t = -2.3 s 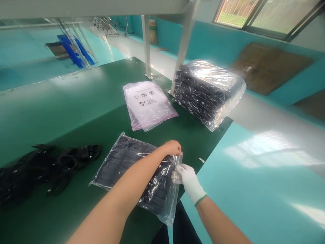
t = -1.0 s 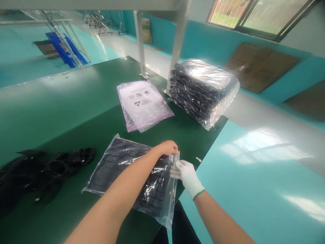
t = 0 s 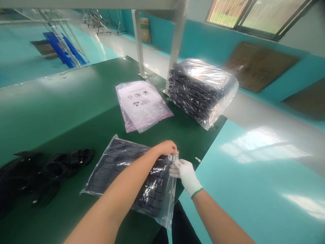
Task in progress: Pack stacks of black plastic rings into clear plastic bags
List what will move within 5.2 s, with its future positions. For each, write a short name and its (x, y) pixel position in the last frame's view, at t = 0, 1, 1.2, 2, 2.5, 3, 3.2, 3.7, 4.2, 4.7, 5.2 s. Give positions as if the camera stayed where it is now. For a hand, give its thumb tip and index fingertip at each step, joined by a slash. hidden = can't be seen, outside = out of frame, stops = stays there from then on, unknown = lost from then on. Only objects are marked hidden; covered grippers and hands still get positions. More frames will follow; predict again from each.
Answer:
clear bag filled with black rings: (132, 180) (133, 179) (134, 179) (140, 177) (140, 171) (140, 170) (139, 172) (139, 174) (139, 176) (140, 172) (139, 172)
left hand: (177, 154)/(176, 155) (177, 154)/(176, 155) (177, 154)/(176, 155) (178, 156)/(177, 156) (176, 146)/(176, 146) (175, 144)/(174, 144) (175, 144)/(174, 144) (175, 141)/(173, 143) (175, 142)/(173, 143) (175, 143)/(174, 143) (175, 139)/(172, 139)
right hand: (173, 161)/(175, 162) (172, 167)/(175, 168) (171, 170)/(175, 171) (169, 190)/(173, 192) (171, 186)/(177, 189) (173, 192)/(179, 199) (175, 195)/(180, 203) (188, 165)/(188, 166) (169, 144)/(172, 146) (174, 184)/(180, 191) (181, 200)/(186, 207)

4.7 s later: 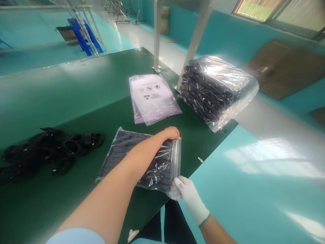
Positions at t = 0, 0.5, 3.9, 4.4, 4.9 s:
clear bag filled with black rings: (142, 161) (142, 162) (232, 69) stops
pink printed plastic bags: (153, 98) (153, 98) (151, 97) (144, 82) (143, 84)
right hand: (174, 177)/(178, 185) (178, 192)/(181, 200) (162, 106)/(158, 109) (155, 87)/(150, 89) (131, 175)/(128, 174)

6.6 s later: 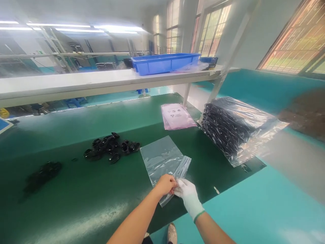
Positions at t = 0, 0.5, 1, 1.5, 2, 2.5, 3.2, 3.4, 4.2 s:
empty clear zip bag: (165, 165) (163, 161) (163, 157) (165, 159) (165, 167) (171, 170) (169, 183) (182, 182) (161, 164)
left hand: (175, 184)/(176, 187) (176, 181)/(177, 183) (172, 175)/(171, 177) (168, 154)/(166, 157) (165, 164)/(166, 162) (166, 167)/(165, 156) (172, 161)/(169, 151) (173, 162)/(170, 151) (94, 152)/(93, 153)

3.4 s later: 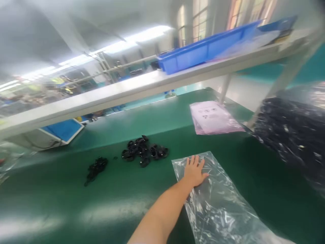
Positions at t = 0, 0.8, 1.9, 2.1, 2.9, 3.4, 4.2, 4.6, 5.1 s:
empty clear zip bag: (218, 203) (175, 180) stops
heap of black plastic rings: (143, 150) (131, 152) (112, 173) (109, 175) stops
stack of black oval rings: hidden hidden hidden hidden (139, 146) (125, 170) (122, 174) stops
left hand: (205, 172)/(199, 158) (123, 153)/(123, 153) (126, 165)/(131, 156) (113, 161)/(116, 158) (121, 153)/(125, 148) (125, 166)/(131, 160) (122, 173)/(122, 175) (124, 174)/(120, 178) (126, 173)/(124, 178)
right hand: (248, 223)/(244, 223) (170, 164)/(173, 162) unknown

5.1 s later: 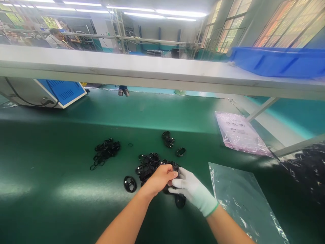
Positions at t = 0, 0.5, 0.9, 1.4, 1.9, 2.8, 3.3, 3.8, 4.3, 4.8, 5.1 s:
stack of black oval rings: (175, 174) (173, 180) (175, 178) (175, 177) (174, 177) (175, 184) (174, 181) (175, 177) (177, 173) (174, 167) (191, 153)
left hand: (177, 173)/(172, 178) (166, 172)/(177, 170) (168, 170)/(178, 167) (174, 172)/(177, 166) (176, 175)/(172, 177) (169, 177)/(172, 173) (167, 172)/(176, 170) (168, 169)/(176, 167) (172, 166)/(176, 161) (165, 156)/(169, 156) (160, 162)/(162, 161)
right hand: (174, 183)/(171, 171) (174, 185)/(169, 172) (176, 181)/(171, 170) (174, 181)/(171, 174) (171, 184)/(171, 169) (175, 187)/(170, 177) (178, 177)/(169, 173) (176, 171)/(172, 173) (180, 166)/(171, 171) (175, 171)/(172, 167) (188, 158)/(188, 151)

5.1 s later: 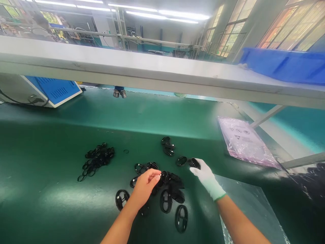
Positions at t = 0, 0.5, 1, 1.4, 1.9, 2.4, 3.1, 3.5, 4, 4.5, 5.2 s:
stack of black oval rings: (194, 164) (202, 207) (181, 213) (164, 236) (168, 237) outside outside outside outside outside outside
stack of black oval rings: (181, 218) (181, 218) (181, 218) (197, 242) (191, 233) outside outside outside outside outside outside
stack of black oval rings: (144, 207) (144, 207) (144, 207) (144, 207) (144, 207) (144, 207) (143, 210) outside outside outside outside
left hand: (160, 177)/(162, 174) (137, 228)/(138, 224) (187, 227)/(182, 211) outside/(168, 226) outside/(171, 228) outside/(175, 233) (139, 221)/(148, 218) outside (150, 231)/(149, 226) outside/(175, 231) (143, 228)/(144, 214)
right hand: (191, 170)/(191, 161) (208, 216)/(201, 199) outside/(205, 222) (201, 240)/(207, 232) outside/(188, 231) outside/(179, 232) outside/(182, 234) outside/(181, 236) outside/(181, 234) outside/(181, 235) outside/(180, 239)

